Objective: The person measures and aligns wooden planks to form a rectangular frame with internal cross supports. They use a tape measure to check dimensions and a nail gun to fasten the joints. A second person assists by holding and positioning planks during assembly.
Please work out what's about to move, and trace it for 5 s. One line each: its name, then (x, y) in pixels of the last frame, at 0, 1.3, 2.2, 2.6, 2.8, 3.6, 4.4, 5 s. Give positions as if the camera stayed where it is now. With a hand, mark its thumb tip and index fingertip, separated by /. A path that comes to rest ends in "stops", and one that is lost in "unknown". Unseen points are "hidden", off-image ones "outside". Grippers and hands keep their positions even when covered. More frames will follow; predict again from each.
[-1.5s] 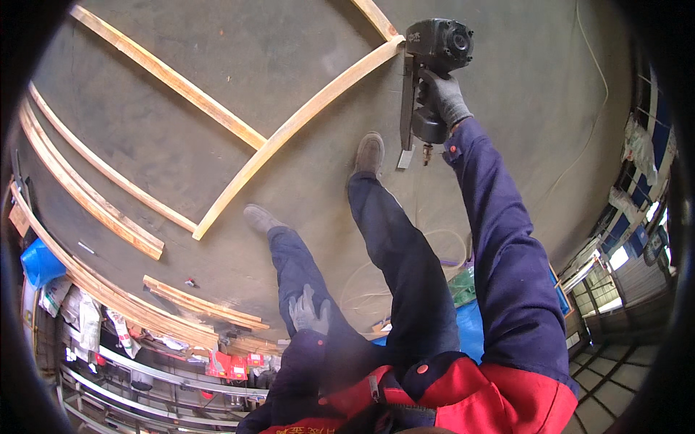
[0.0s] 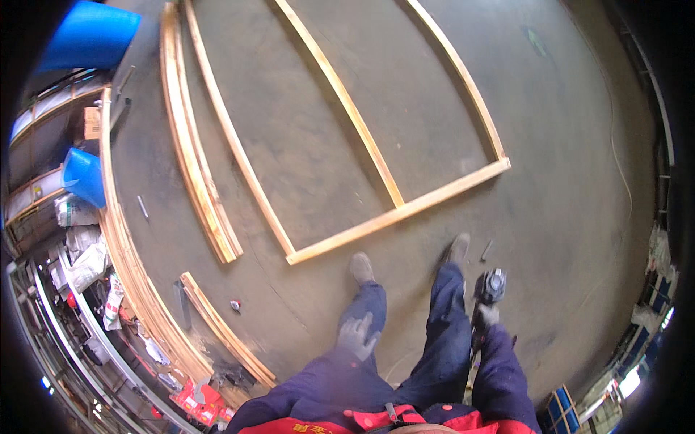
black nail gun: (490, 291) (442, 273) (449, 263) (443, 265) (443, 266) (434, 246) (433, 228) (440, 224)
left hand: (378, 335)/(370, 313) (378, 272)/(372, 245) (405, 211)/(408, 198) (403, 216)/(405, 194) (402, 214)/(403, 192) (399, 217)/(401, 194) (349, 243)/(349, 221) (350, 245)/(350, 223)
right hand: (479, 304)/(480, 304) (432, 282)/(433, 284) (442, 281)/(442, 277) (436, 284)/(437, 282) (436, 284)/(436, 280) (430, 259)/(432, 251) (422, 247)/(426, 241) (437, 249)/(425, 238)

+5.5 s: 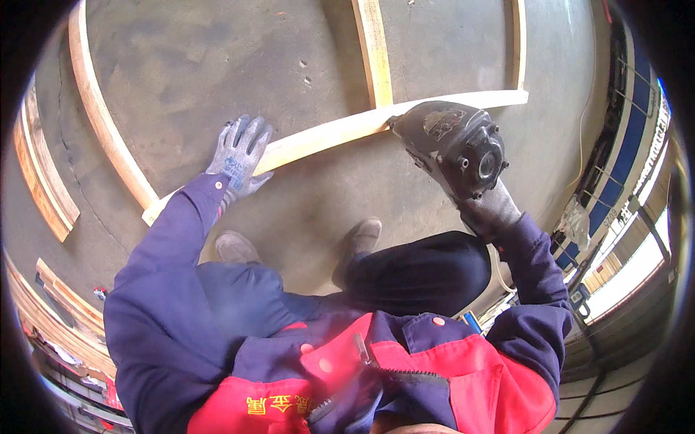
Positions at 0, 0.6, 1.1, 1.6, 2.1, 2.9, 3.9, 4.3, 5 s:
black nail gun: (452, 149) (453, 149) (446, 174) (420, 196) stops
left hand: (264, 173)/(267, 128) (267, 175)/(267, 145) (275, 163)/(263, 116) (212, 184)/(180, 154) (222, 279)/(194, 278) (169, 260)/(144, 276) (144, 304)/(127, 309) (91, 305)/(72, 317) (90, 296)/(75, 303)
right hand: (457, 192)/(445, 154) (453, 192)/(445, 171) (434, 191)/(442, 180) (427, 182)/(437, 178) (159, 182)/(146, 144) (163, 197)/(147, 170) (132, 120)/(127, 80) (148, 102)/(142, 68) (159, 92)/(148, 55)

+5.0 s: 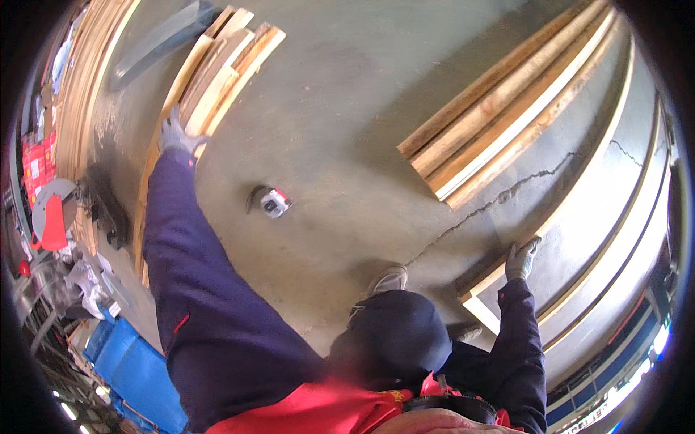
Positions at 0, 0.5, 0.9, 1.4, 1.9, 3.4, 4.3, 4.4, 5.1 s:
short wooden plank: hidden (235, 144) (516, 243) (483, 228) (512, 305) hidden hidden hidden (655, 147)
short wooden plank: hidden (255, 124) (579, 297) (551, 266) (568, 296) hidden hidden hidden (646, 323)
short wooden plank: hidden (267, 88) (557, 273) (526, 254) (564, 316) hidden hidden hidden hidden
left hand: (204, 140)/(175, 105) (231, 191)/(195, 130) (512, 327)/(586, 278) (450, 239)/(480, 188) (504, 339)/(511, 295) unknown
right hand: (515, 245)/(540, 238) (508, 229)/(529, 211) (457, 258)/(447, 216) (545, 296)/(549, 253) (588, 336)/(588, 307) unknown

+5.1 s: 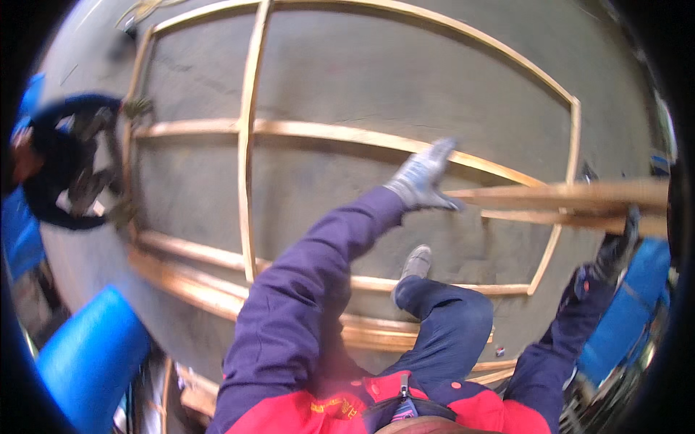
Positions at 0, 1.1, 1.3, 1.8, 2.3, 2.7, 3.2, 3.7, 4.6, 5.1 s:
short wooden plank: (586, 195) (316, 134) (311, 128) (310, 127) (311, 128) (310, 127) (316, 134) (316, 134) (316, 134) (314, 121)
short wooden plank: (586, 220) (498, 142) (493, 138) (470, 149) (485, 152) (479, 151) (495, 151) (498, 151) (494, 162) (485, 159)
left hand: (449, 209)/(443, 137) (307, 194)/(290, 184) (306, 194)/(289, 183) (302, 197)/(284, 183) (301, 197)/(284, 185) (299, 196)/(283, 185) (304, 193)/(278, 180) (259, 201)/(244, 197) (303, 225)/(286, 204) (304, 196)/(289, 181)
right hand: (625, 216)/(641, 206) (486, 176)/(499, 174) (484, 168)/(496, 168) (458, 206)/(476, 201) (465, 207)/(487, 194) (462, 207)/(478, 191) (470, 207)/(487, 190) (470, 212)/(489, 192) (460, 242)/(479, 239) (461, 241)/(473, 240)

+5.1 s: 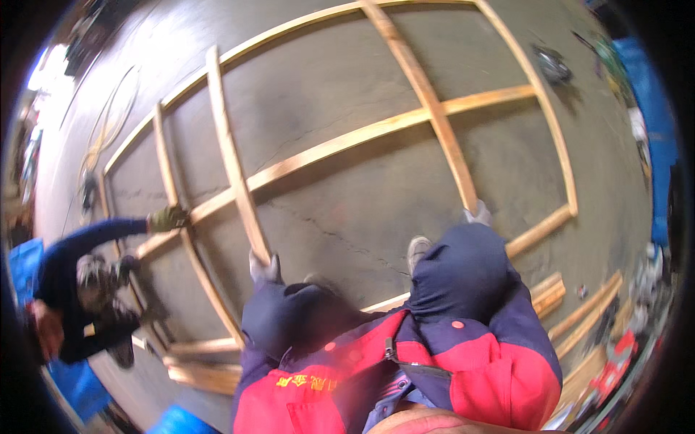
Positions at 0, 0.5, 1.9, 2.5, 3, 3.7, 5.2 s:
short wooden plank: (238, 182) (262, 181) (274, 177) (271, 172) (266, 176) (266, 173) (271, 177)
short wooden plank: (437, 114) (434, 111) (433, 112) (434, 112) (430, 136) (425, 113) (444, 111)
left hand: (275, 255)/(256, 248) (272, 170)/(256, 173) (304, 229)/(282, 221) (304, 229)/(280, 221) (294, 233)/(261, 224) (311, 260)/(274, 252) (313, 259)/(282, 251)
right hand: (464, 210)/(477, 200) (461, 210)/(476, 203) (462, 211)/(477, 196) (451, 213)/(445, 207) (521, 239)/(532, 240) (451, 207)/(461, 206) (466, 193)/(473, 200)

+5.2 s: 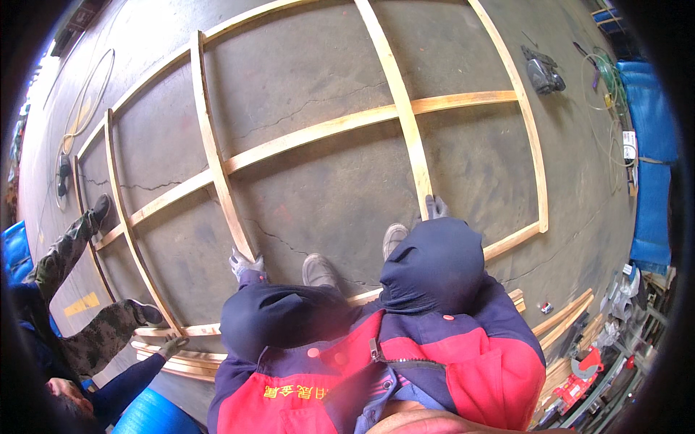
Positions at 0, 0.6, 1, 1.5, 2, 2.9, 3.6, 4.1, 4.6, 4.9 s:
short wooden plank: (405, 112) (396, 108) (396, 110) (412, 137) (397, 114) stops
left hand: (260, 255)/(230, 245) (260, 256)/(231, 246) (256, 256)/(227, 245) (252, 256)/(218, 245) (268, 254)/(233, 245) (287, 303)/(249, 291) (271, 308)/(256, 316) (247, 302)/(237, 305) (230, 301)/(223, 302) (212, 314)/(190, 274)
right hand: (420, 203)/(429, 209) (414, 194)/(420, 203) (409, 195)/(418, 201) (419, 284)/(443, 267) (445, 257)/(462, 244) (481, 237)/(492, 225) unknown

